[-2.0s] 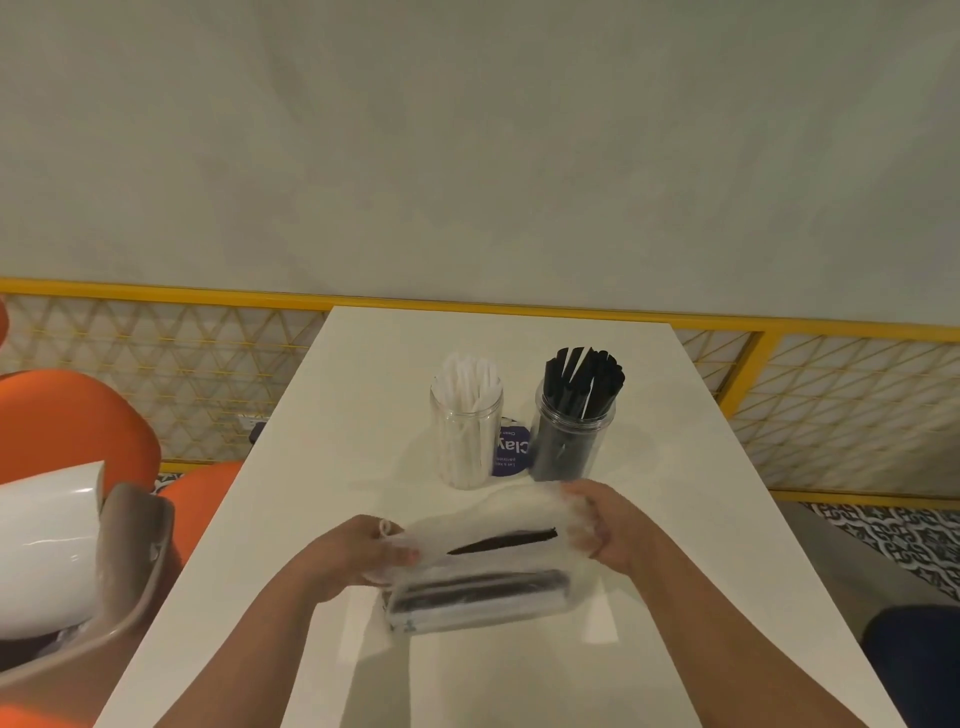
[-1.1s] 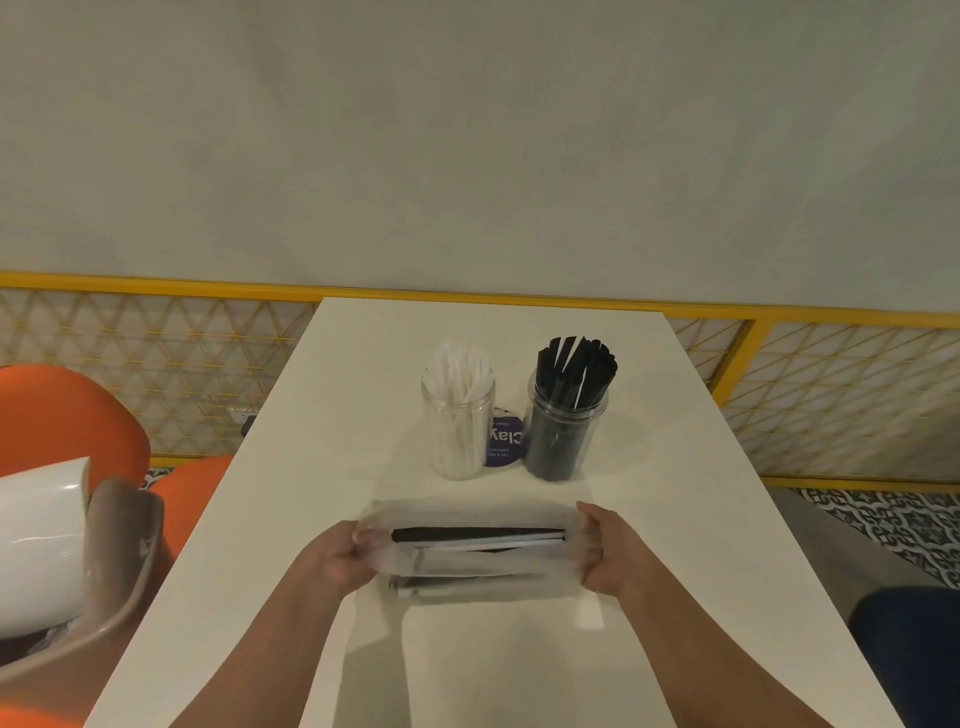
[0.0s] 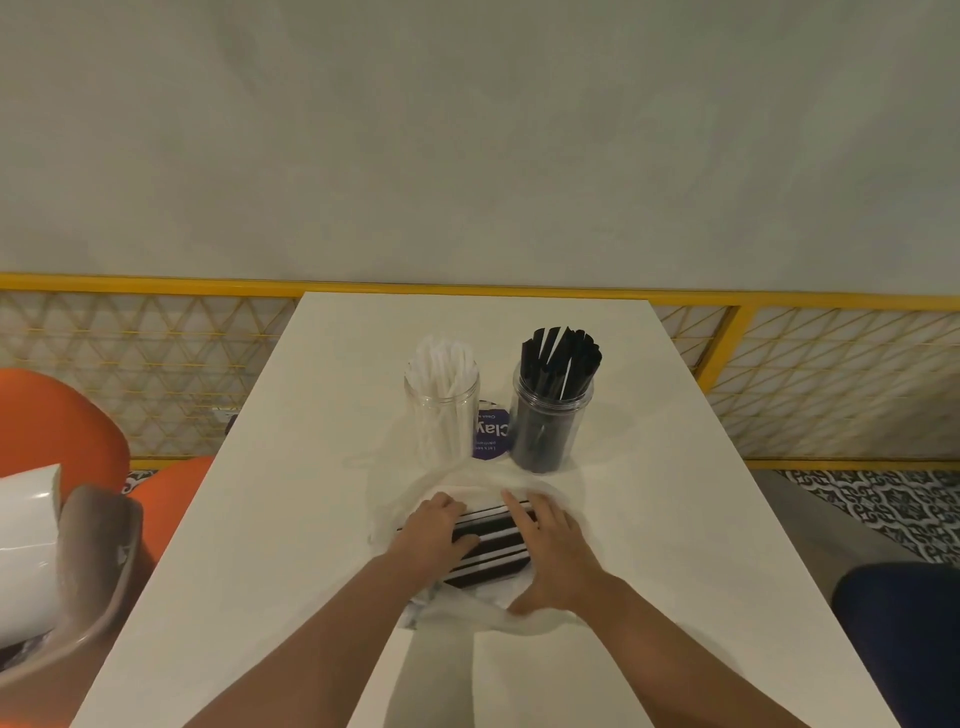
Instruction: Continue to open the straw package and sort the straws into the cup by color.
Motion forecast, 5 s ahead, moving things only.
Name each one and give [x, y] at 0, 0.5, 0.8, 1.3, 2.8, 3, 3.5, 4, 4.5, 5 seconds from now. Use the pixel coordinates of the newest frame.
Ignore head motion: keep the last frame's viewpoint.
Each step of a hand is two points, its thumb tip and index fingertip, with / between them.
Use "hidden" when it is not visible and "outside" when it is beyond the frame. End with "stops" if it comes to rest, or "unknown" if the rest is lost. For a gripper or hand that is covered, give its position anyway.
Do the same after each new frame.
bunch of black and white straws: [487, 522] [484, 531] [485, 533] [476, 506] [450, 446] [448, 443] [401, 432] [382, 419] [392, 416] [404, 414]
bunch of white straws: hidden hidden hidden hidden [471, 460] [465, 461] [481, 394] [490, 304] hidden hidden
left hand: [478, 533]/[468, 502] [478, 547]/[478, 516] [473, 547]/[467, 526] [463, 533]/[466, 521] [490, 453]/[496, 457] [482, 445]/[490, 454] [437, 419]/[437, 435] [419, 407]/[421, 427] [429, 400]/[433, 419] [433, 385]/[453, 404]
right hand: [501, 603]/[505, 483] [501, 578]/[535, 462] [508, 570]/[540, 462] [510, 524]/[556, 443] [449, 394]/[463, 417] [463, 392]/[467, 412] [489, 340]/[482, 331] [509, 267]/[503, 256] [449, 333]/[456, 293] [429, 338]/[431, 345]

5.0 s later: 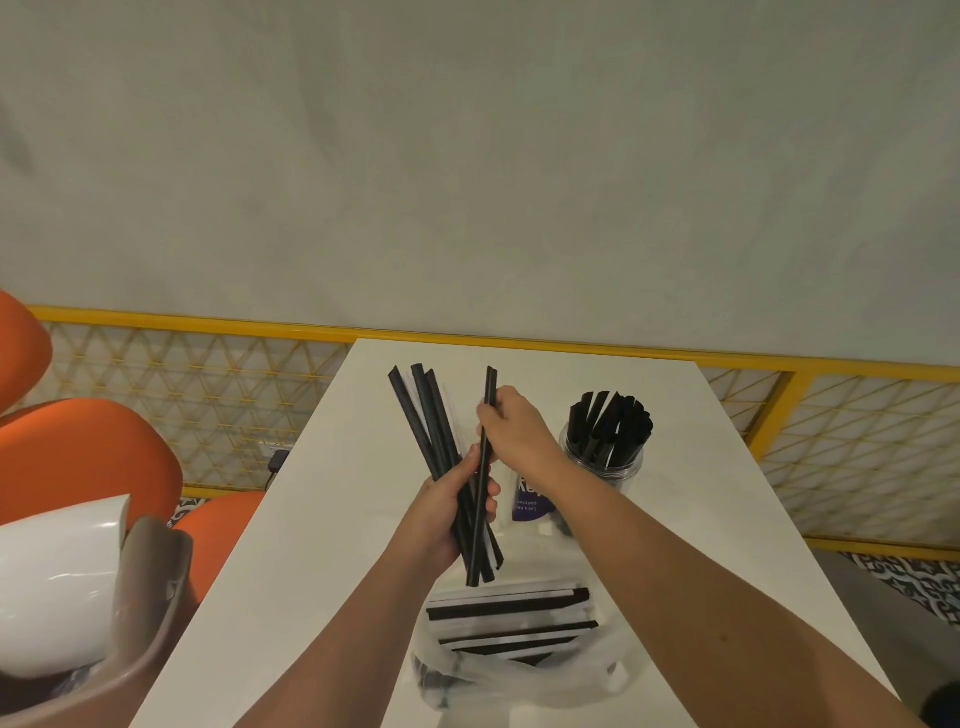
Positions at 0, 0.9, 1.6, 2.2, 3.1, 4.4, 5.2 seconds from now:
bunch of black and white straws: [453, 474] [489, 474] [481, 462] [476, 457] [477, 460] [489, 470] [490, 458]
bunch of black straws: [483, 473] [538, 452] [551, 445] [642, 368] [597, 432] hidden hidden
bunch of white straws: hidden hidden hidden hidden [500, 467] [545, 459] [530, 453]
left hand: [483, 447]/[503, 467] [530, 468]/[511, 493] [511, 445]/[519, 482] [503, 440]/[511, 471] [504, 444]/[524, 470] [494, 433]/[514, 485] [515, 446]/[519, 467]
right hand: [481, 399]/[482, 405] [488, 415]/[499, 425] [551, 379]/[542, 376] [653, 324]/[659, 309] [619, 387]/[608, 380] [488, 388]/[489, 398] [494, 399]/[503, 384]

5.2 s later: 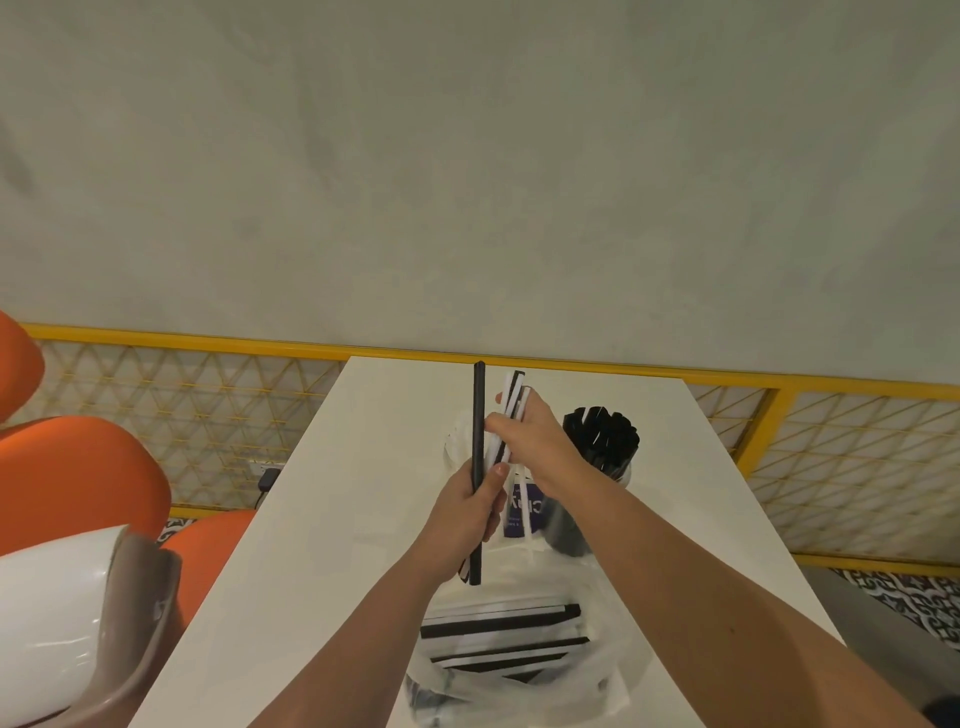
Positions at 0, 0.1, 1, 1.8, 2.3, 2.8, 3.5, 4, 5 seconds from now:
bunch of black and white straws: [482, 473] [483, 473] [453, 465] [442, 462] [508, 453] [622, 396] [593, 456] hidden hidden
bunch of white straws: [521, 468] [534, 478] [512, 432] [491, 463] hidden hidden hidden hidden hidden
left hand: [506, 461]/[510, 482] [504, 463]/[507, 479] [464, 447]/[474, 455] [457, 447]/[466, 456] [532, 450]/[539, 473] [573, 468]/[554, 430] [557, 486]/[557, 460] [509, 644]/[497, 607] [474, 636]/[480, 626]
right hand: [486, 415]/[494, 400] [490, 413]/[496, 408] [522, 372]/[515, 369] [487, 416]/[491, 402] [503, 383]/[491, 377] [639, 341]/[631, 333] [589, 434]/[591, 430] [528, 658]/[514, 601] [529, 593]/[537, 585]

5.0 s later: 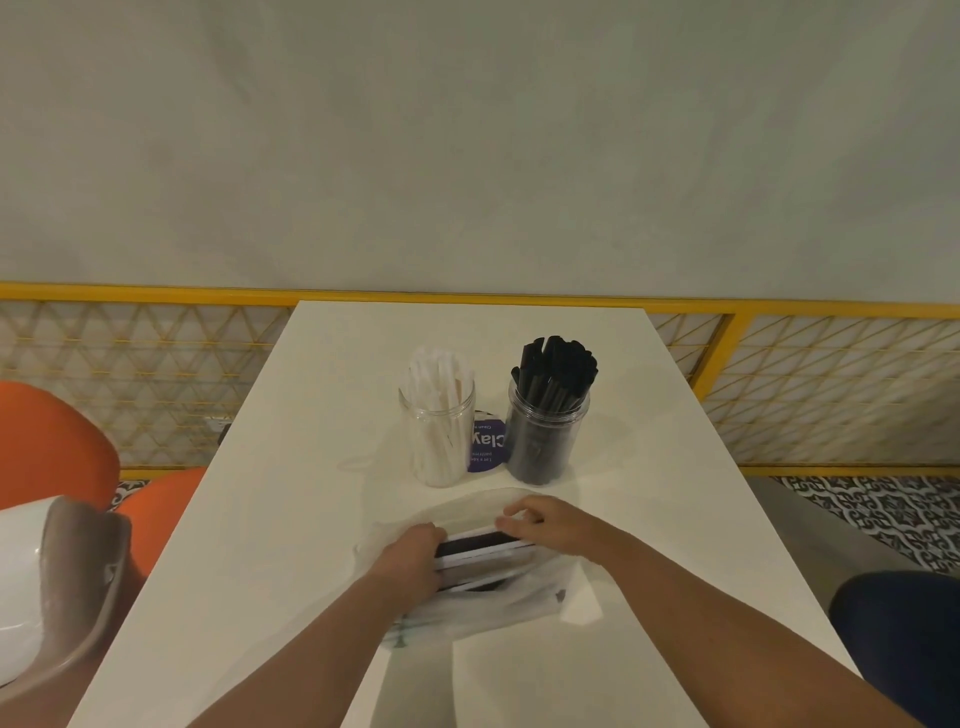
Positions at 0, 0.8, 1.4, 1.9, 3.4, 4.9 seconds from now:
bunch of black and white straws: [468, 549] [452, 471] [452, 449] [436, 441] [394, 403] [432, 409]
left hand: [440, 566]/[446, 556] [473, 504]/[471, 500] [480, 458]/[489, 460] [458, 432]/[467, 437] [431, 400]/[425, 420] [461, 406]/[459, 414]
right hand: [491, 522]/[500, 514] [481, 489]/[471, 475] [459, 413]/[467, 434] [462, 400]/[458, 408] [441, 331]/[447, 314] [414, 339]/[434, 341]

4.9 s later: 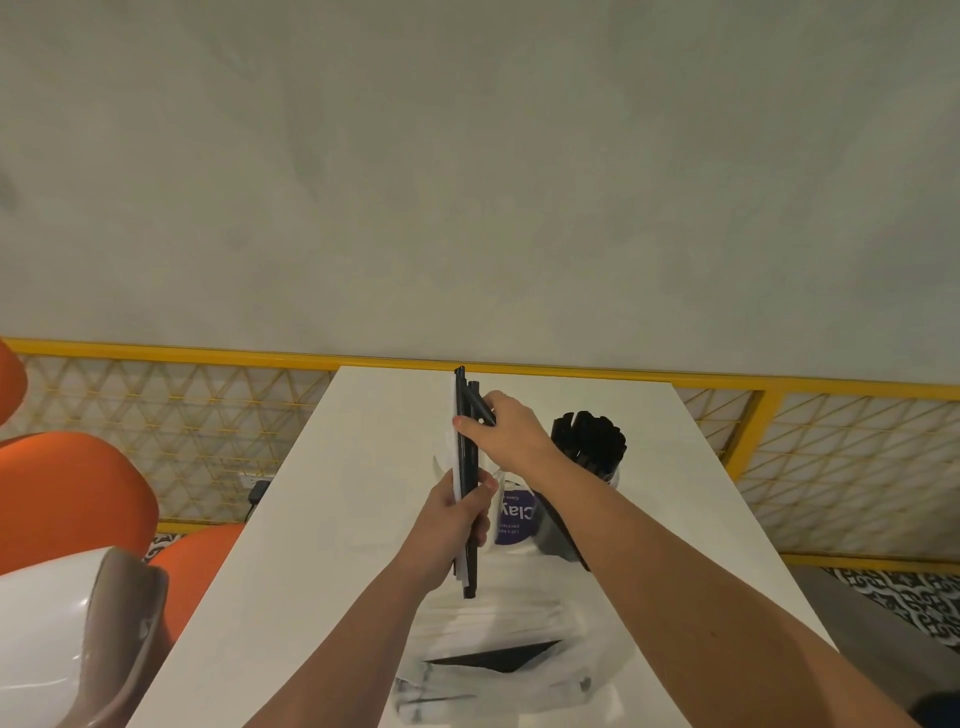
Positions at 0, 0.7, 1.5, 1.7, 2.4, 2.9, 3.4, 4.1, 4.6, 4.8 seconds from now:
bunch of black and white straws: [466, 480] [453, 472] [468, 465] [468, 464] [451, 458] [455, 459] [455, 457] [416, 458] stops
bunch of black straws: [525, 474] [590, 393] [581, 455] [572, 461] hidden hidden hidden hidden hidden hidden
bunch of white straws: hidden hidden [485, 439] [486, 437] [499, 439] [498, 436] [500, 458] [518, 388] [496, 422] [481, 462]
left hand: [494, 479]/[492, 486] [478, 457]/[481, 484] [498, 452]/[498, 496] [500, 452]/[501, 497] [481, 446]/[503, 456] [483, 459]/[471, 486] [489, 466]/[467, 479] [445, 486]/[431, 483] stops
right hand: [453, 412]/[470, 414] [605, 328]/[599, 331] [587, 389]/[598, 368] [573, 425]/[568, 420] [495, 391]/[484, 407] [432, 417]/[466, 425] [458, 412]/[461, 419] [521, 345]/[514, 348] [483, 394]/[484, 399] [467, 432]/[482, 413]

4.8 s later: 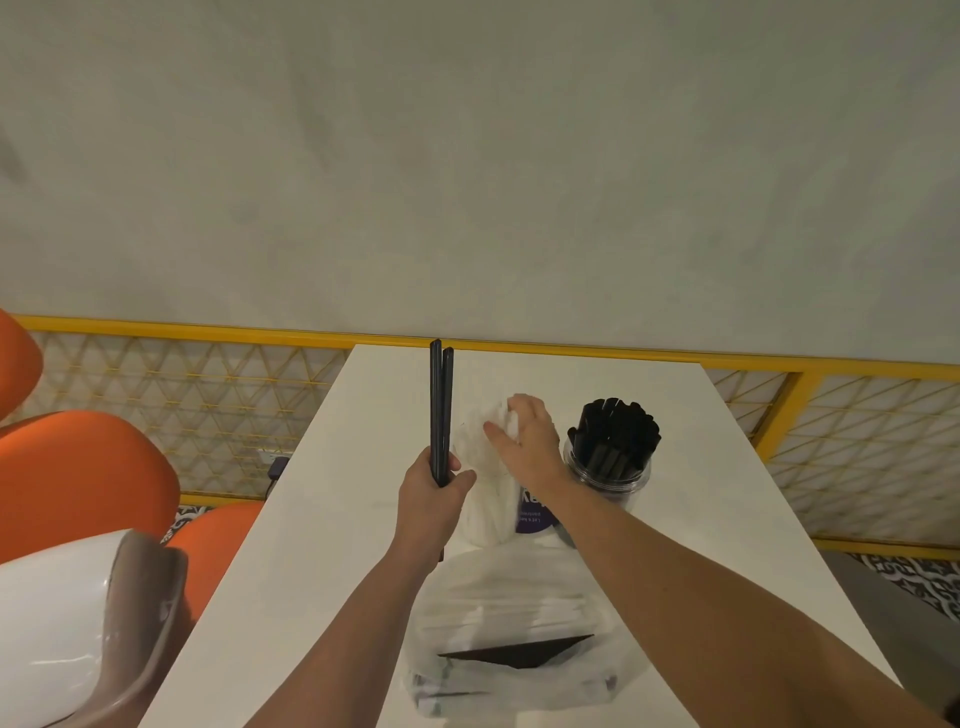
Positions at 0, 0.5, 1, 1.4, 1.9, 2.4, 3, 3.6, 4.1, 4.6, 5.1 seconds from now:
translucent plastic straw bag: [522, 636] [522, 636] [522, 636] [522, 636] [522, 636] [523, 640] [528, 660] [527, 675] stops
bunch of black and white straws: [439, 447] [509, 436] [622, 396] [631, 418] [604, 457] hidden hidden hidden hidden hidden hidden
bunch of black and white straws: hidden hidden hidden hidden hidden [544, 649] [529, 642] [518, 619] [509, 568] [508, 517] [447, 495]
bunch of white straws: hidden hidden hidden hidden hidden hidden hidden hidden hidden [542, 502] [557, 450]
left hand: [468, 473]/[456, 472] [538, 456]/[528, 465] [584, 482]/[560, 429] [583, 490]/[565, 437] [574, 513]/[575, 481] [529, 660]/[522, 585] [513, 653]/[508, 602] [485, 651]/[490, 622] [512, 609]/[516, 602] [549, 518]/[560, 531] [485, 495]/[484, 503]
right hand: [488, 419]/[503, 398] [498, 360]/[500, 353] [625, 335]/[618, 340] [628, 366]/[622, 368] [612, 420]/[606, 410] [540, 598]/[526, 574] [569, 695]/[541, 578] [564, 648]/[560, 559] [544, 618]/[547, 575] [527, 477]/[524, 492] [562, 407]/[555, 412]

